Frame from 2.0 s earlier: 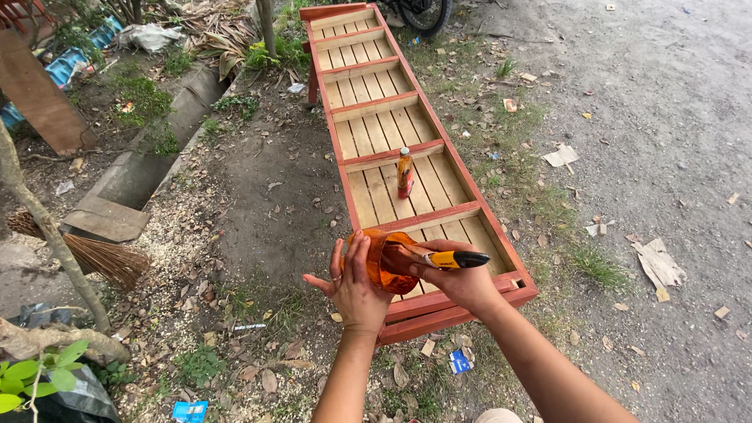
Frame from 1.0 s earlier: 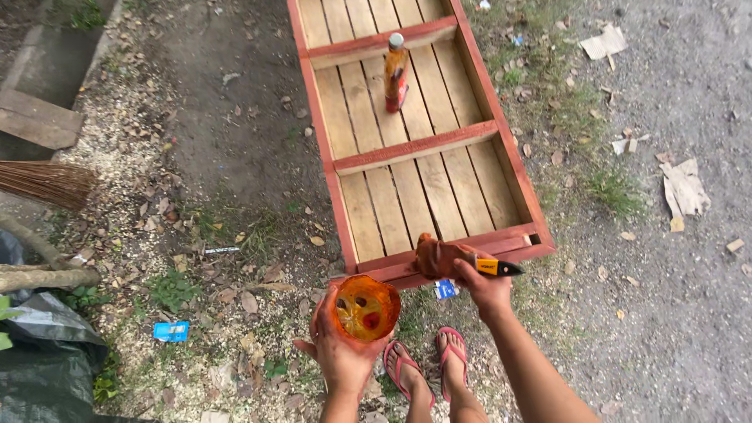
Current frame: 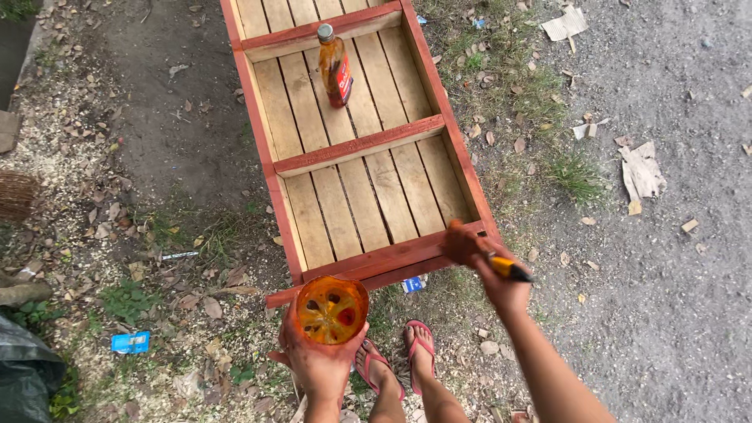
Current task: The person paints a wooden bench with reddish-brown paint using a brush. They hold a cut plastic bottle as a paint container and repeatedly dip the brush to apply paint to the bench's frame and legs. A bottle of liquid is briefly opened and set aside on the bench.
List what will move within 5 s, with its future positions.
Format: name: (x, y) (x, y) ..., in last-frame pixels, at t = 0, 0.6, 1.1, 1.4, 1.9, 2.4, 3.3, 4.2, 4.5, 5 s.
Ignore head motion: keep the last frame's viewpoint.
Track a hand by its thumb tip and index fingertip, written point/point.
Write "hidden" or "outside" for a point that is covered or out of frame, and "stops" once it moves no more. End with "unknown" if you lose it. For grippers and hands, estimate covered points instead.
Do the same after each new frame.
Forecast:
cut plastic bottle paint cup: (329, 313) (291, 339) (242, 377) (254, 352) (192, 379) (230, 347) (243, 336) (271, 303) (279, 292) (282, 293)
paintbrush with yellow and black handle: (486, 255) (416, 269) (338, 296) (449, 262) (277, 308) (372, 222) (301, 273) (401, 243) (407, 240) (383, 249)
left hand: (364, 326)/(300, 297) (332, 343)/(264, 330) (285, 371)/(215, 370) (295, 353)/(219, 354) (241, 371)/(165, 377) (272, 340)/(201, 349) (284, 317)/(222, 346) (314, 292)/(250, 310) (320, 283)/(257, 296) (325, 285)/(262, 298)
right hand: (468, 258)/(477, 241) (404, 271)/(415, 250) (333, 305)/(332, 276) (427, 262)/(438, 245) (274, 315)/(275, 287) (357, 218)/(364, 223) (287, 278)/(297, 271) (392, 246)/(400, 242) (396, 244)/(401, 240) (385, 257)/(376, 250)

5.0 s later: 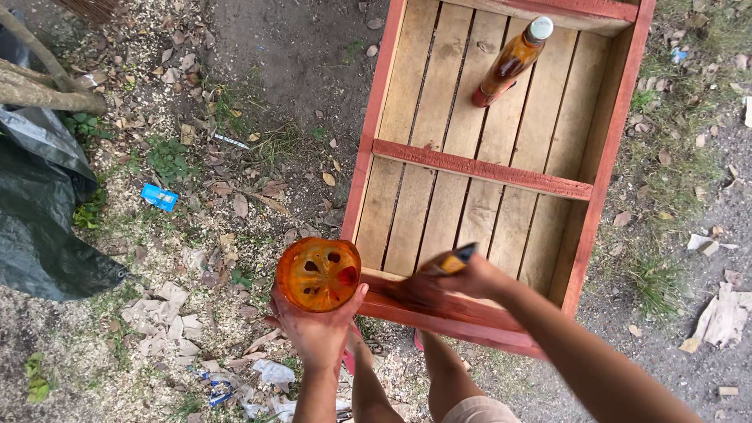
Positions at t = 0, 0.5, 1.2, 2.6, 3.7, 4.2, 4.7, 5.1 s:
cut plastic bottle paint cup: (318, 275) (307, 271) (317, 268) (375, 270) (355, 250) (407, 302) (457, 351) (475, 354)
paintbrush with yellow and black handle: (432, 273) (371, 249) (539, 303) (576, 315) (352, 312) (499, 415) outside (469, 401)
left hand: (362, 289)/(298, 271) (354, 283)/(285, 265) (360, 284)/(296, 262) (413, 300)/(354, 250) (360, 298)/(346, 218) (399, 339)/(412, 257) (440, 382)/(474, 316) (460, 381)/(510, 327)
right hand: (431, 282)/(424, 267) (363, 262)/(366, 258) (530, 311)/(523, 296) (576, 325)/(571, 305) (354, 295)/(373, 292) (485, 397)/(517, 390) outside/(512, 422) (435, 392)/(474, 369)

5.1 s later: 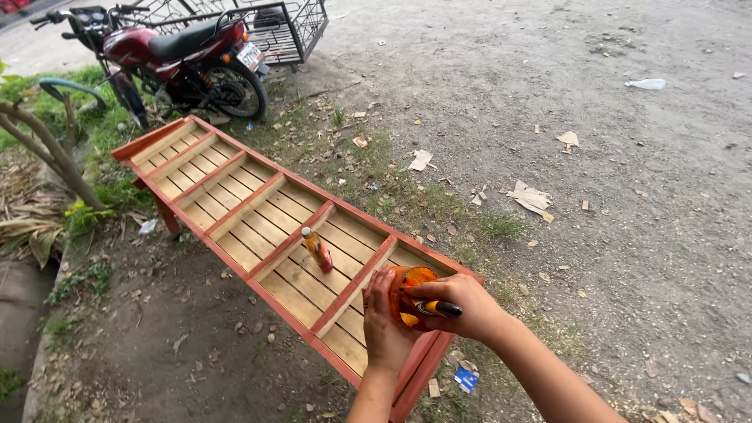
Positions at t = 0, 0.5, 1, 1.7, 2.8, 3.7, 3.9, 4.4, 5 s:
cut plastic bottle paint cup: (411, 298) (383, 285) (387, 287) (386, 320) (378, 353) (371, 357) (367, 356) (352, 365) (353, 366)
paintbrush with yellow and black handle: (428, 307) (400, 300) (412, 310) (499, 365) (440, 401) (460, 356) (427, 418) (441, 397) (435, 403)
left hand: (434, 317)/(392, 274) (398, 296)/(371, 259) (394, 296)/(377, 258) (403, 351)/(369, 303) (401, 381)/(361, 340) (393, 386)/(354, 340) (385, 389)/(348, 335) (366, 402)/(337, 340) (366, 406)/(339, 347)
right hand: (422, 324)/(411, 298) (397, 310)/(384, 287) (399, 311)/(397, 284) (495, 358)/(505, 345) (431, 383)/(440, 373) (451, 346)/(459, 333) (417, 407)/(428, 391) (432, 385)/(444, 377) (429, 385)/(437, 381)

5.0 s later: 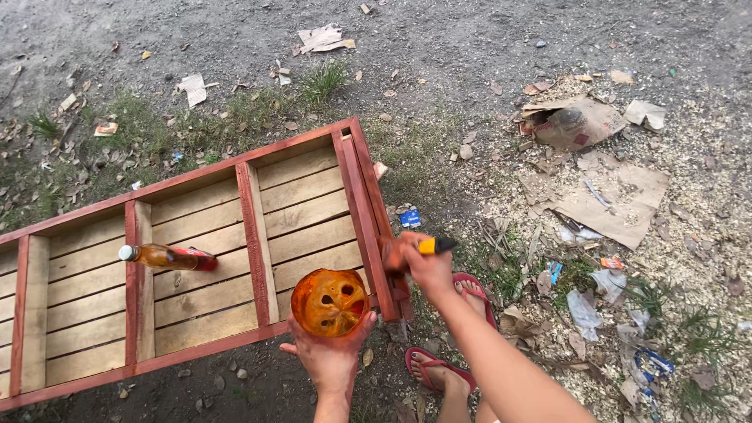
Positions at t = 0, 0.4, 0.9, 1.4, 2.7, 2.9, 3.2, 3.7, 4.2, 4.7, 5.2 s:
cut plastic bottle paint cup: (330, 303) (330, 306) (329, 310) (343, 288) (333, 277) (336, 256) (338, 240) (338, 209) (337, 202) stops
paintbrush with yellow and black handle: (416, 249) (443, 322) (416, 236) (444, 302) (425, 247) (410, 208) (393, 171) (362, 132) (367, 114) (377, 113) (380, 104)
left hand: (373, 315)/(301, 305) (373, 317)/(301, 306) (372, 318)/(300, 311) (384, 298)/(315, 292) (372, 284)/(300, 277) (374, 263)/(299, 258) (373, 242)/(303, 244) (373, 211)/(303, 215) (371, 203)/(300, 208) stops
right hand: (399, 242)/(401, 233) (423, 307)/(426, 291) (399, 230)/(402, 219) (432, 302)/(432, 292) (408, 239)/(407, 235) (395, 204)/(395, 203) (379, 167)/(378, 167) (352, 130)/(349, 118) (358, 122)/(352, 108) (365, 118)/(361, 108) (370, 112)/(365, 97)

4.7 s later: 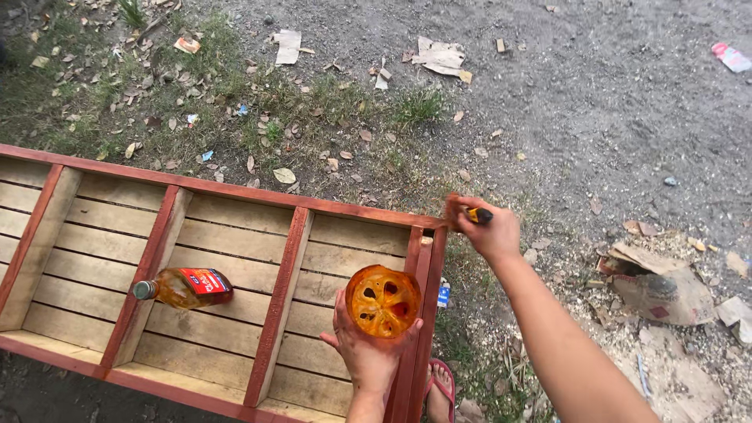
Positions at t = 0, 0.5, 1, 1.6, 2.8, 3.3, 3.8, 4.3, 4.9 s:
cut plastic bottle paint cup: (383, 302) (384, 301) (369, 312) (336, 384) (384, 399) (393, 415) outside outside outside
paintbrush with yellow and black handle: (468, 213) (477, 210) (460, 275) outside outside outside outside outside outside
left hand: (420, 322)/(342, 290) (420, 319)/(345, 290) (406, 335)/(330, 297) outside/(308, 355) outside/(361, 371) outside/(366, 384) outside/(398, 421) outside outside
right hand: (452, 211)/(454, 198) (461, 211)/(465, 193) (446, 273)/(454, 256) (423, 421)/(433, 400) outside outside outside outside outside

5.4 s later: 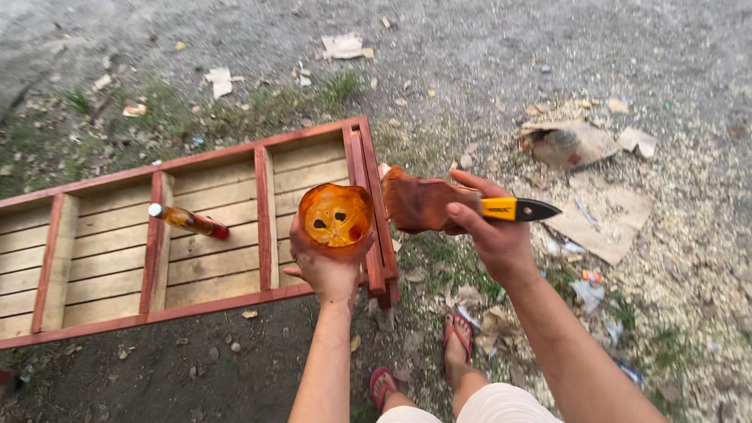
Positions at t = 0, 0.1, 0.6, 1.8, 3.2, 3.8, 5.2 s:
cut plastic bottle paint cup: (336, 219) (329, 242) (337, 342) (355, 346) (338, 344) (339, 346) (348, 341)
paintbrush with yellow and black handle: (466, 206) (484, 230) (417, 323) (415, 303) (396, 335) (413, 294) (413, 296)
left hand: (373, 231)/(302, 211) (368, 254)/(298, 235) (367, 353)/(304, 329) (381, 357)/(327, 334) (363, 348)/(309, 337) (361, 349)/(308, 338) (368, 348)/(315, 331)
right hand: (454, 210)/(456, 177) (468, 235)/(472, 206) (425, 328)/(404, 314) (421, 318)/(400, 302) (400, 338)/(399, 333) (409, 318)/(410, 315) (408, 317)/(411, 310)

